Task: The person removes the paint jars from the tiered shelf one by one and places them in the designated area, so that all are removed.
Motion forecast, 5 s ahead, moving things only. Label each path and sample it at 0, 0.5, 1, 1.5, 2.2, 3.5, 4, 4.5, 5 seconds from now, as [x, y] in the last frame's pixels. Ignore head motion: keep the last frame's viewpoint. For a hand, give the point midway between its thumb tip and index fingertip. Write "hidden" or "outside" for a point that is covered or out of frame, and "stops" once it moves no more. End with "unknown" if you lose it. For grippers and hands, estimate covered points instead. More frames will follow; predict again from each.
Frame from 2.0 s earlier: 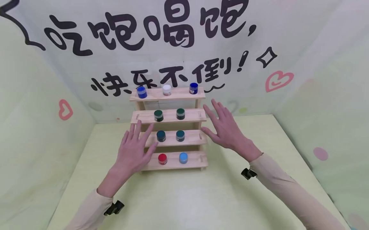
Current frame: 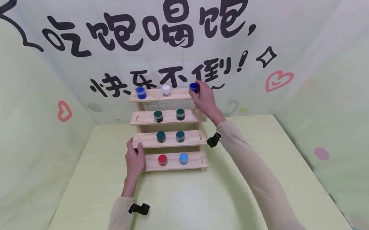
dark blue paint jar: [194, 88] [200, 87] [214, 91] [220, 104] [219, 122] [217, 132] stops
right hand: [193, 86] [200, 85] [214, 90] [220, 103] [219, 122] [218, 130] [221, 117] [220, 102] [207, 90]

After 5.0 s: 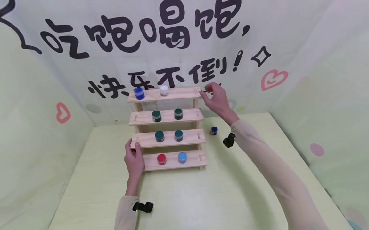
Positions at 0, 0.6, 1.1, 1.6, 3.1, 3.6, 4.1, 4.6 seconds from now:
white paint jar: [164, 91] [164, 91] [164, 91] [164, 89] [199, 86] [210, 87] [216, 94] [221, 102]
right hand: [204, 90] [185, 85] [170, 84] [161, 87] [197, 84] [208, 86] [215, 93] [220, 101]

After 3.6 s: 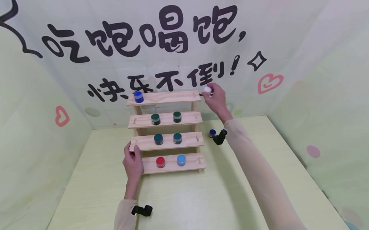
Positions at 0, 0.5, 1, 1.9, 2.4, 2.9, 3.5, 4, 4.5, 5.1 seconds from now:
white paint jar: [208, 91] [214, 98] [219, 105] [223, 118] [225, 125] [223, 132] stops
right hand: [207, 89] [213, 96] [218, 104] [223, 117] [224, 125] [223, 131] [223, 131] [223, 119] [215, 107] [203, 95]

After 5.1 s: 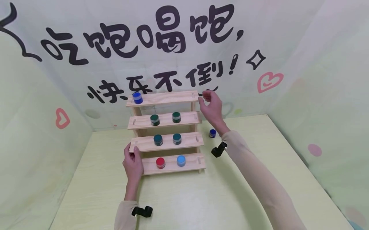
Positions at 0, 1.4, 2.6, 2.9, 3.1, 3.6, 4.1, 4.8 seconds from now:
bright blue paint jar: [137, 98] [137, 98] [137, 98] [137, 97] [138, 98] [149, 96] [166, 93] [187, 90]
right hand: [202, 95] [163, 95] [135, 96] [135, 94] [136, 94] [147, 94] [165, 91] [186, 88]

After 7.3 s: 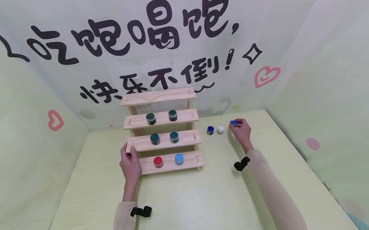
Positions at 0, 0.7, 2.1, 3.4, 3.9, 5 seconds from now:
green paint jar: [172, 115] [172, 115] [172, 115] [173, 115] [178, 115] [210, 114]
right hand: [235, 123] [233, 126] [203, 114] [172, 113] [177, 113] [210, 113]

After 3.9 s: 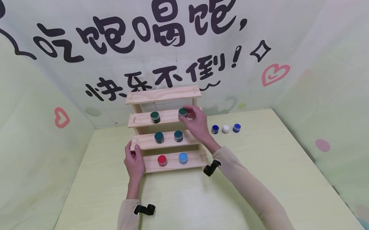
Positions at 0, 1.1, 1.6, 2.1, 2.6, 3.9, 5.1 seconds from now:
green paint jar: [183, 114] [215, 114] [220, 124] [219, 134] [218, 138] [215, 140] [215, 140]
right hand: [182, 112] [216, 112] [221, 123] [221, 133] [219, 137] [216, 127] [186, 119]

